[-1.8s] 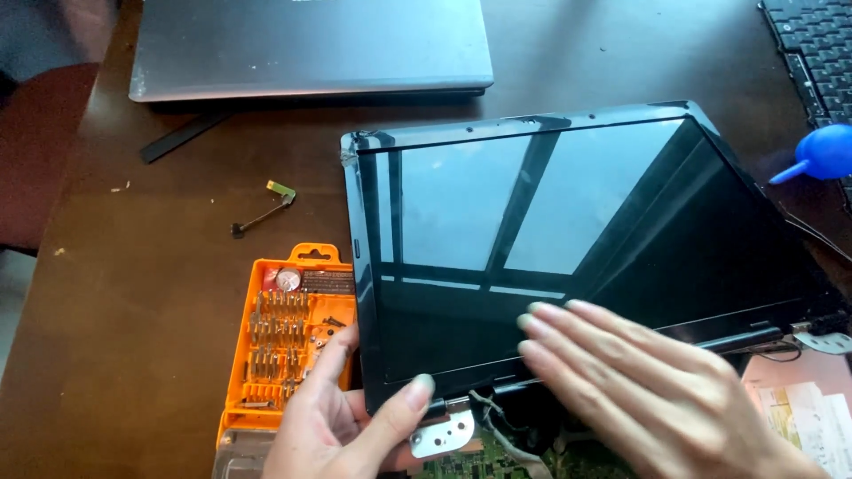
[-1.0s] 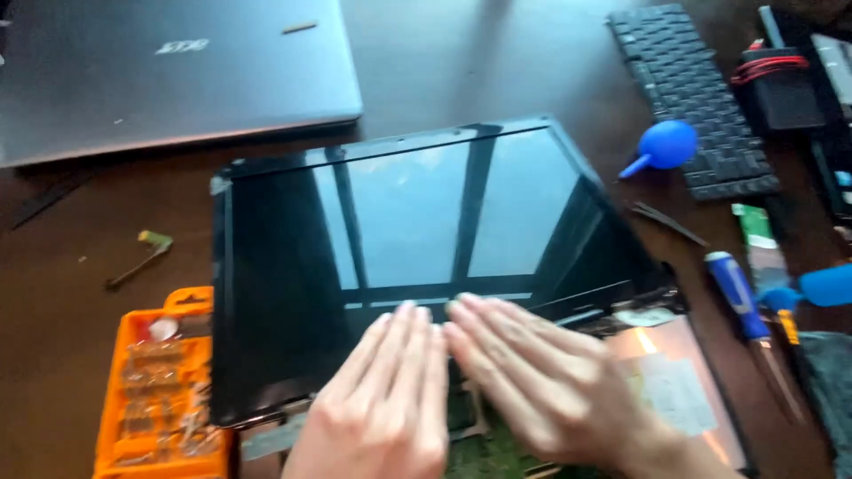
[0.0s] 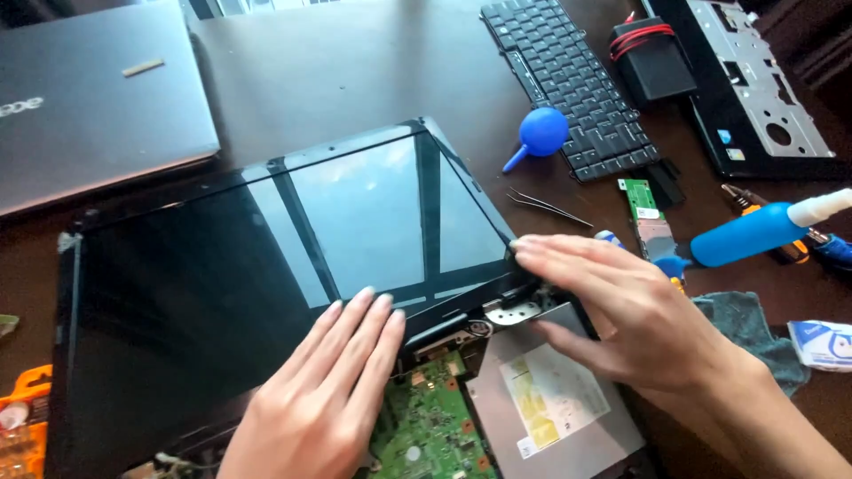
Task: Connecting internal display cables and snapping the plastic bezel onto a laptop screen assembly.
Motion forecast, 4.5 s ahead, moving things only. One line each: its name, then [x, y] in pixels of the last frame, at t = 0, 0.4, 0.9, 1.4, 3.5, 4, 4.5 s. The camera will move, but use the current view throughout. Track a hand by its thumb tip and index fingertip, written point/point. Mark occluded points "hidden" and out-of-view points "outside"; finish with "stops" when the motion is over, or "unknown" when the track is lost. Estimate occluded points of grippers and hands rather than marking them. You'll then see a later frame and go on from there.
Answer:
Dell laptop screen assembly with black bezel: [280, 286] [325, 275] [328, 267] [326, 265] [359, 247] [377, 238] [366, 238]
left hand: [407, 401]/[406, 317] [439, 405]/[428, 314] [426, 406]/[435, 317] [456, 414]/[452, 311] [441, 388]/[447, 339] [424, 371]/[442, 329] [454, 357]/[454, 314]
right hand: [535, 323]/[521, 256] [550, 297]/[513, 279] [543, 301]/[518, 291] [548, 312]/[520, 309] unknown

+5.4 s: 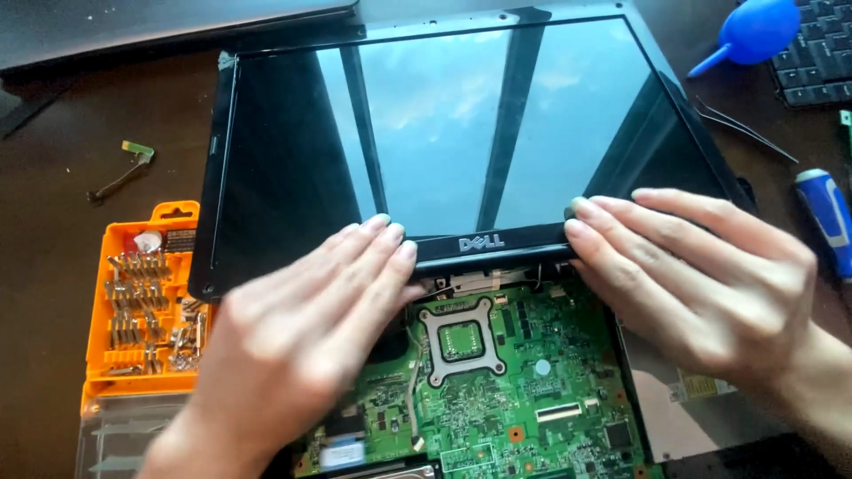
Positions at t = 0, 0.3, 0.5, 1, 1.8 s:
Dell laptop screen assembly with black bezel: [455, 133] [447, 139] [443, 144] [430, 148] [441, 142]
left hand: [404, 287]/[408, 251] [333, 311]/[312, 257] [338, 311]/[325, 248] [390, 295]/[321, 235] [373, 287]/[366, 244]
right hand: [575, 264]/[570, 236] [571, 283]/[564, 237] [489, 308]/[479, 235] [452, 289]/[434, 262] [457, 304]/[430, 251]

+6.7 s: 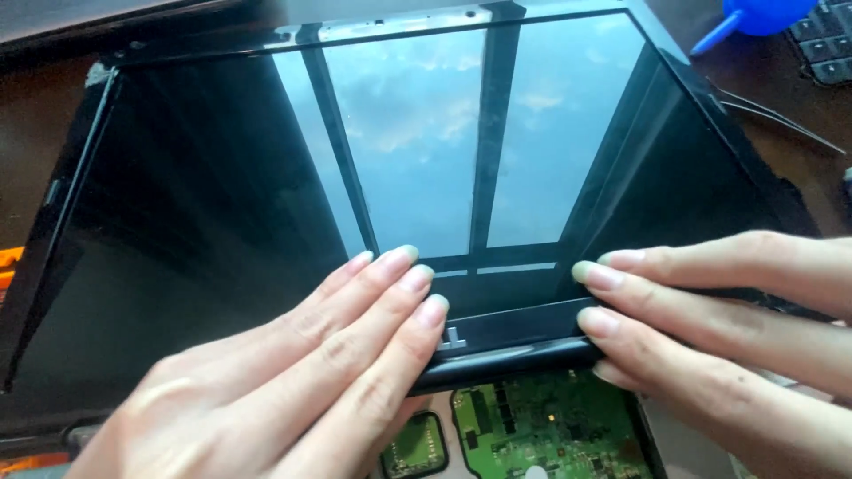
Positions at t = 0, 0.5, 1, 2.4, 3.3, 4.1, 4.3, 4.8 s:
Dell laptop screen assembly with black bezel: [399, 173] [403, 175] [412, 181] [411, 172] [363, 147] [390, 155] [382, 144] [394, 146]

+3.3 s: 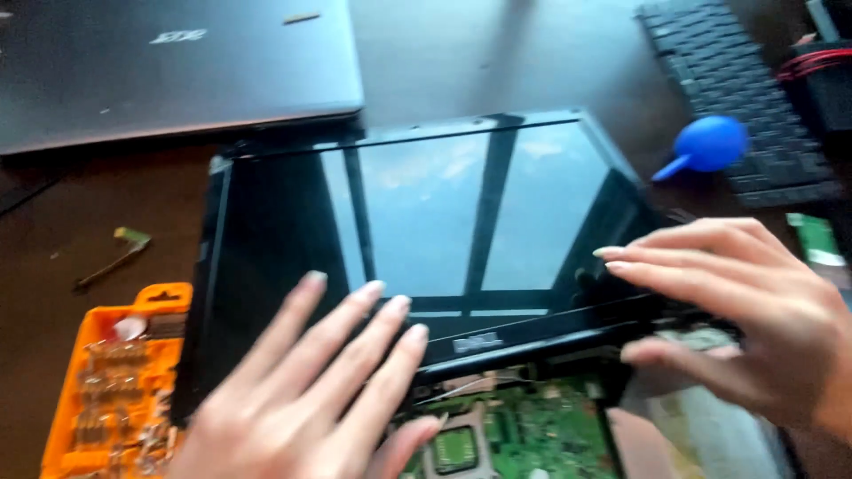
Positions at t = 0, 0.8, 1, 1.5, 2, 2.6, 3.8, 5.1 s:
Dell laptop screen assembly with black bezel: [433, 233] [439, 230] [435, 223] [442, 223] [432, 233] [473, 236] [503, 252] [465, 243]
left hand: [451, 432]/[426, 335] [585, 377]/[609, 302] [576, 359]/[597, 296] [580, 370]/[595, 305] [580, 388]/[586, 317] [536, 373]/[547, 307] [527, 332]/[528, 338] [523, 342]/[541, 336]
right hand: [621, 359]/[612, 273] [682, 306]/[670, 285] [675, 305]/[661, 290] [671, 314]/[661, 297] [668, 320]/[662, 299] [674, 306]/[667, 284] [527, 389]/[547, 383] [532, 414]/[500, 360]

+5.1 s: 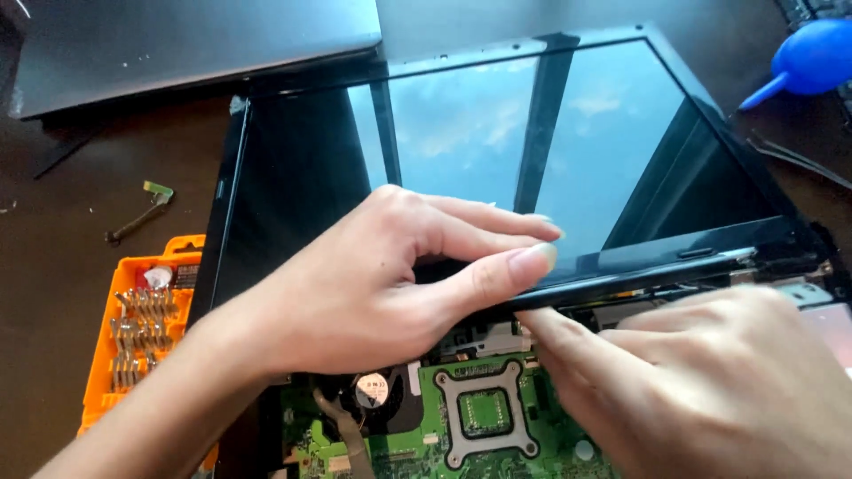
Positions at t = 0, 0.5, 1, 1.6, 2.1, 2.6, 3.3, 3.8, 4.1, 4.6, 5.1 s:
Dell laptop screen assembly with black bezel: [479, 166] [478, 156] [472, 148] [463, 149] [481, 168] [500, 181] [502, 200] [490, 187] [498, 163] [534, 59] [507, 82]
left hand: [542, 269]/[571, 273] [523, 336]/[575, 267] [527, 341]/[539, 240] [504, 348]/[483, 281] [495, 334]/[487, 277] [475, 328]/[490, 275] [494, 350]/[497, 294] [242, 156]/[203, 280] [264, 154]/[243, 251] [147, 65]/[178, 194] [173, 82]/[179, 208]
right hand: [562, 371]/[526, 310] [632, 333]/[636, 273] [638, 357]/[584, 263] unknown

